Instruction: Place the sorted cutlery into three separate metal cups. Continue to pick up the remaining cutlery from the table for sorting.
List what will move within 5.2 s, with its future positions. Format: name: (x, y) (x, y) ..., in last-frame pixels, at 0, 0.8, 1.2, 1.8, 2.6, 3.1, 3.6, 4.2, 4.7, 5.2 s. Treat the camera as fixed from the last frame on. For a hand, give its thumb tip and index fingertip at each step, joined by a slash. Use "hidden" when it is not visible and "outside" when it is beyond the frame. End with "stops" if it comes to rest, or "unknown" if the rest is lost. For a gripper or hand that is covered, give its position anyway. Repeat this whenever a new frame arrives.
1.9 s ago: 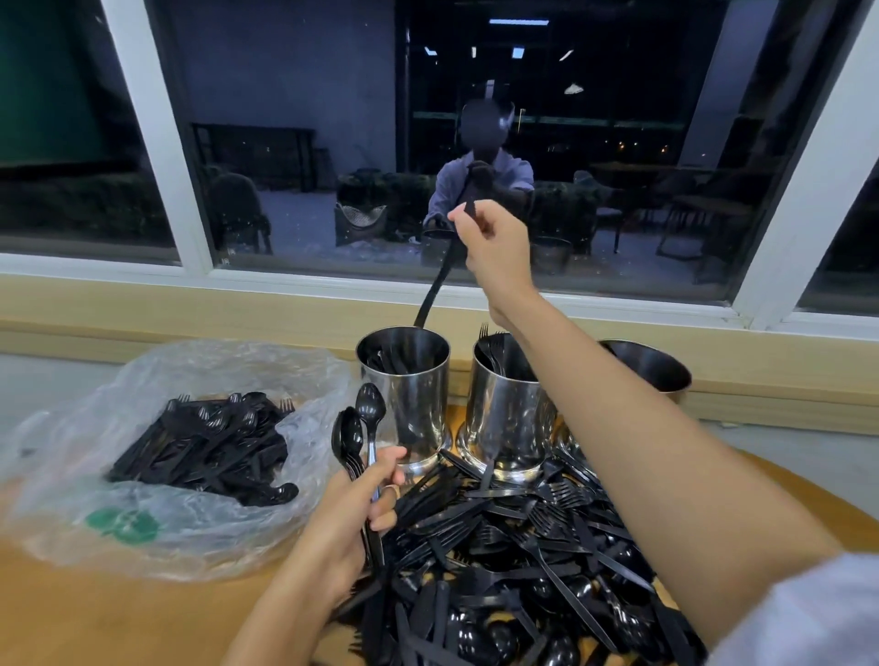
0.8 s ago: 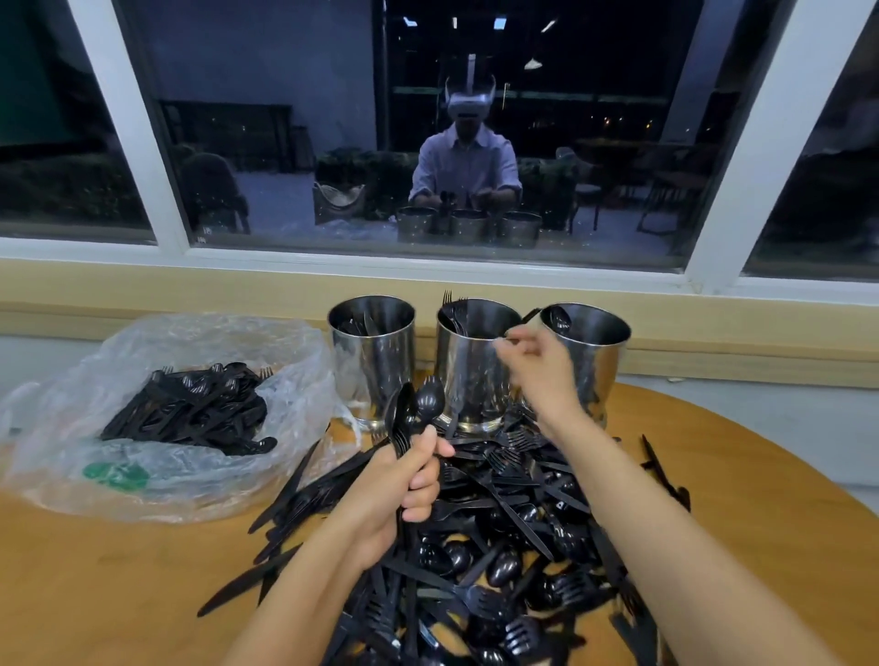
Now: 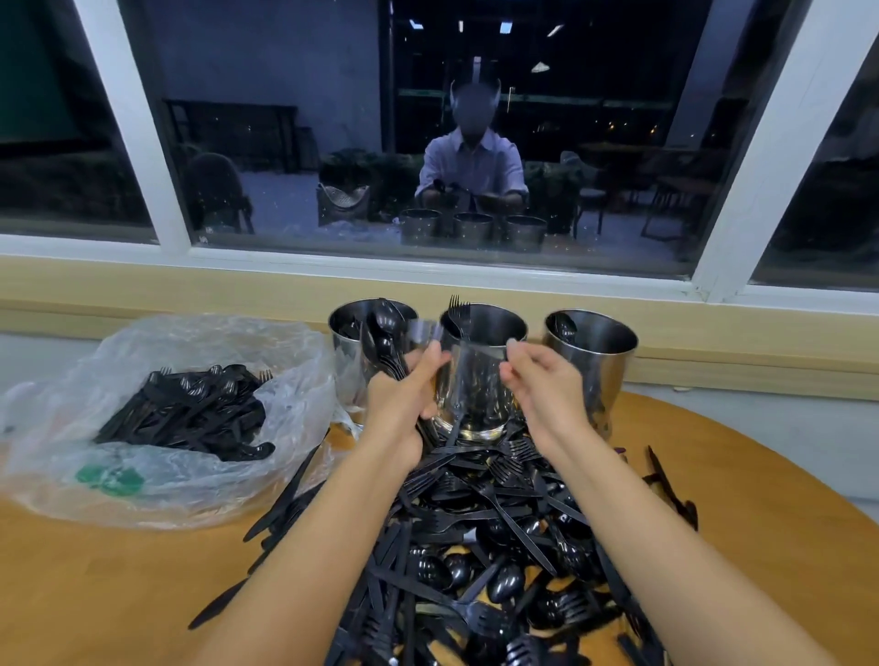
bunch of black plastic spoons: (394, 354) (404, 365) (436, 399) (471, 431) (596, 326) (561, 325) stops
black plastic fork: (467, 346) (470, 319) (478, 322) stops
left hand: (441, 341)/(437, 358) (432, 364)/(454, 372) (465, 398)/(472, 416) (520, 443)/(535, 463) (474, 445)/(483, 437) (399, 461)/(393, 445) (415, 492)/(399, 464) (400, 498)/(391, 474) (449, 481)/(444, 450) (481, 492)/(500, 495)
right hand: (508, 350)/(504, 348) (483, 314)/(492, 317) (442, 355)/(452, 348) (472, 378)/(455, 369) (595, 331)/(612, 302) (500, 467)/(502, 454) (539, 491)/(548, 463) (557, 490)/(555, 466) (550, 467)/(544, 456) (494, 545)/(500, 540)

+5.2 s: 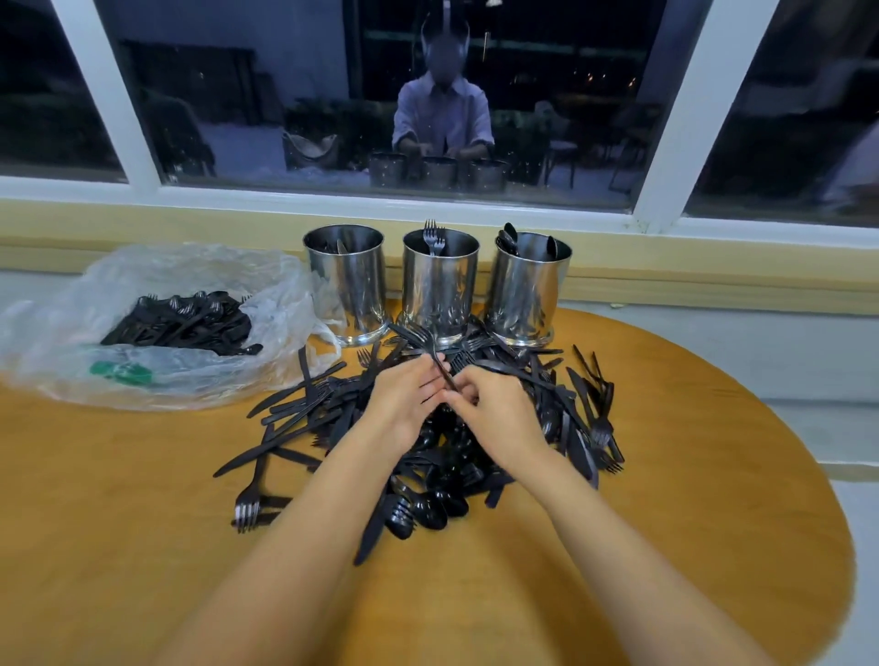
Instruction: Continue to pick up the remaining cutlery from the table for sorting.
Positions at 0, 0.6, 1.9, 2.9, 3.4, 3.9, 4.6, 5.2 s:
bunch of black plastic forks and knives: (438, 364) (357, 456) (290, 493) (365, 519) (182, 518) (123, 527) (279, 500) (224, 514)
black plastic fork: (255, 483) (255, 483) (255, 483) (255, 483) (255, 483) (272, 472) (298, 455) hidden
left hand: (433, 356)/(448, 359) (356, 428)/(382, 426) (293, 478)/(318, 480) (397, 509)/(418, 532) (192, 492)/(217, 506) (133, 500)/(165, 508) (283, 473)/(313, 495) (225, 485)/(256, 500)
right hand: (442, 392)/(448, 391) (474, 424)/(467, 426) (468, 419)/(464, 410) (375, 457)/(361, 442) (294, 463)/(273, 450) (256, 420)/(238, 419) (285, 460)/(304, 435) (325, 522)/(327, 484)

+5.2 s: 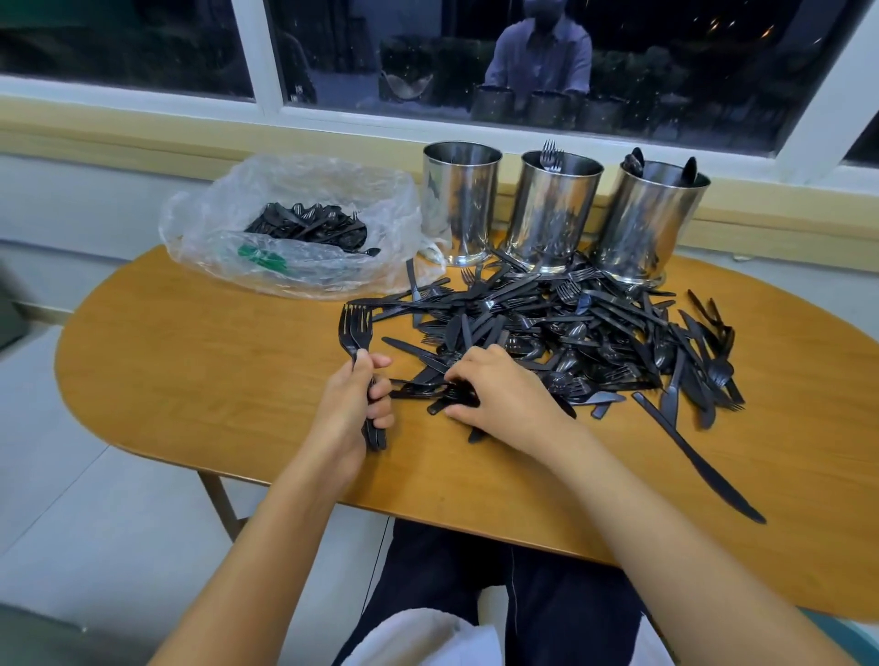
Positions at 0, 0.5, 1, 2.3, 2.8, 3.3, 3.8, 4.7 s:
bunch of black plastic forks and knives: (363, 371) (349, 357) (407, 367) (444, 358) (508, 347) (516, 292) (347, 284) (335, 283)
black plastic fork: hidden (463, 365) (418, 344) hidden hidden hidden hidden hidden
left hand: (364, 347)/(390, 364) (363, 332)/(376, 350) (421, 356)/(433, 375) (466, 351)/(464, 374) (540, 349)/(539, 367) (533, 291)/(534, 307) (369, 266)/(384, 272) (357, 264)/(373, 266)
right hand: (442, 399)/(443, 370) (493, 320)/(471, 307) (472, 322)/(471, 303) (467, 308)/(486, 289) (506, 293)/(501, 296) (524, 249)/(525, 245) (415, 298)/(422, 291) (397, 284)/(397, 286)

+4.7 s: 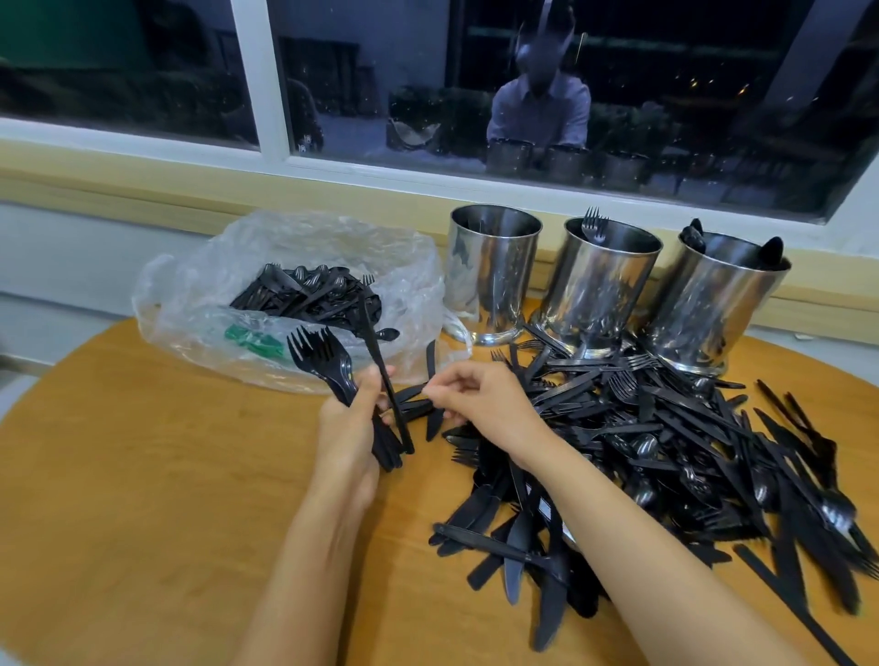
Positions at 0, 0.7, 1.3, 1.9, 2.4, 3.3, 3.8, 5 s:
bunch of black plastic forks and knives: (346, 391) (338, 395) (330, 395) (327, 397) (333, 398) (438, 387) (582, 391) (465, 380)
black plastic knife: (383, 375) (366, 368) (355, 370) hidden hidden hidden hidden hidden
black plastic knife: hidden hidden (460, 329) (364, 392) hidden hidden hidden hidden
black plastic knife: hidden hidden hidden hidden hidden (598, 346) (614, 406) hidden
left hand: (375, 365)/(396, 369) (361, 367)/(371, 369) (357, 366)/(368, 360) (345, 368)/(364, 364) (349, 367)/(369, 363) (457, 357)/(475, 351) (602, 367)/(616, 362) (477, 350)/(492, 342)
right hand: (425, 390)/(426, 393) (453, 381)/(431, 378) (457, 334)/(459, 334) (415, 366)/(413, 364) (477, 374)/(462, 370) (606, 387)/(613, 389) (631, 438)/(639, 447) (534, 360)/(516, 355)

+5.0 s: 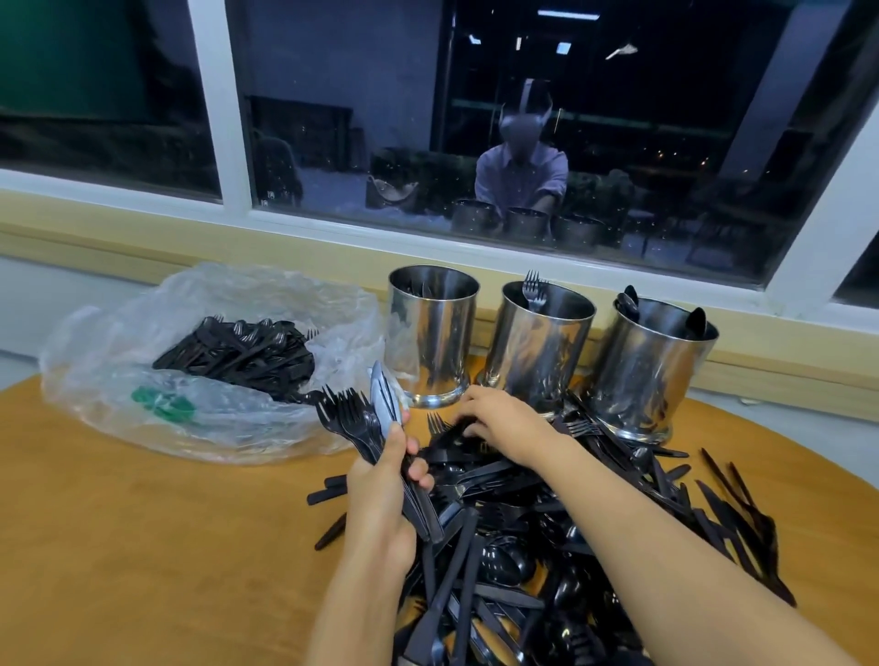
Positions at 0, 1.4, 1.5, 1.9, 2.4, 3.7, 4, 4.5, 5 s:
bunch of black plastic forks and knives: (380, 453) (488, 491) (483, 488) (498, 489) (487, 492) (487, 488) (493, 489) (492, 494) (487, 496)
black plastic knife: hidden (522, 468) (518, 475) (533, 496) hidden hidden hidden hidden hidden
black plastic fork: hidden hidden hidden hidden hidden hidden hidden (682, 422) (520, 493)
left hand: (394, 421)/(412, 411) (527, 472)/(529, 484) (521, 467)/(525, 484) (524, 469)/(546, 490) (510, 465)/(526, 478) (515, 468)/(527, 490) (530, 476)/(540, 476) (528, 472)/(531, 490) (523, 487)/(532, 493)
right hand: (469, 427)/(452, 420) (544, 527)/(545, 518) (540, 534)/(543, 520) (560, 518)/(551, 504) (688, 507)/(686, 485) (635, 489)/(635, 492) (654, 487)/(668, 464) (706, 415)/(715, 414) (555, 518)/(552, 512)

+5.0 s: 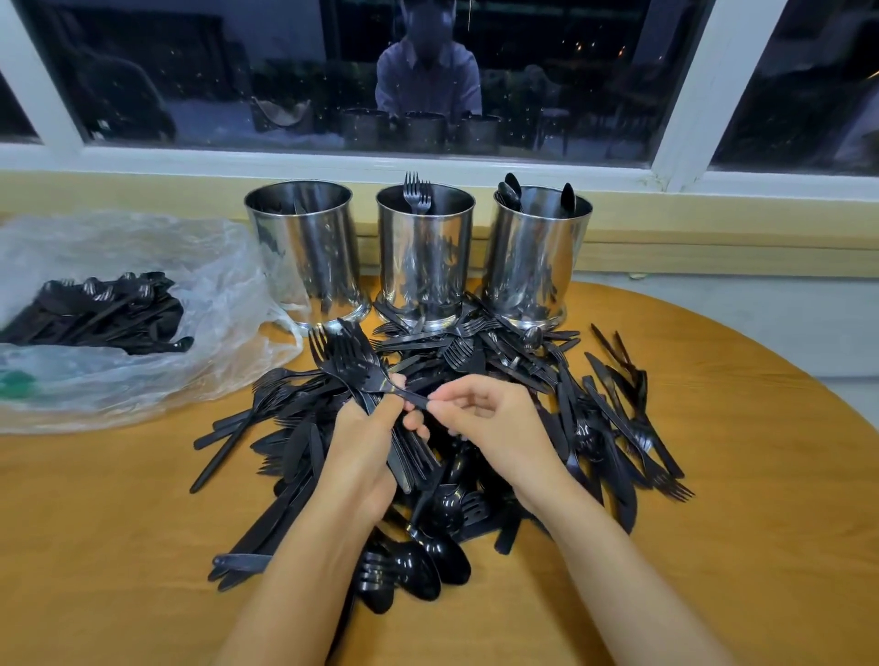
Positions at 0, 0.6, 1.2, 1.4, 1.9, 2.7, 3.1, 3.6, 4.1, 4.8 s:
bunch of black plastic forks and knives: (368, 401) (356, 395) (353, 396) (352, 396) (387, 395) (364, 391) (364, 392) (367, 399) (367, 403) (328, 394)
black plastic fork: (398, 391) (370, 413) hidden hidden hidden hidden hidden hidden hidden hidden
black plastic spoon: hidden hidden hidden hidden hidden hidden (509, 423) (507, 366) (414, 384) (328, 405)
left hand: (405, 385)/(411, 389) (393, 355)/(392, 391) (382, 361)/(382, 370) (384, 361)/(385, 368) (424, 372)/(452, 376) (398, 357)/(412, 366) (398, 360)/(410, 366) (411, 363)/(408, 381) (396, 355)/(407, 391) (349, 350)/(363, 356)
right hand: (432, 407)/(428, 401) (398, 425)/(391, 418) (478, 377)/(456, 371) (469, 374)/(457, 369) (498, 278)/(480, 273) (527, 413)/(500, 393) (503, 417)/(490, 409) (506, 387)/(497, 346) (426, 418)/(422, 402) (500, 383)/(489, 376)

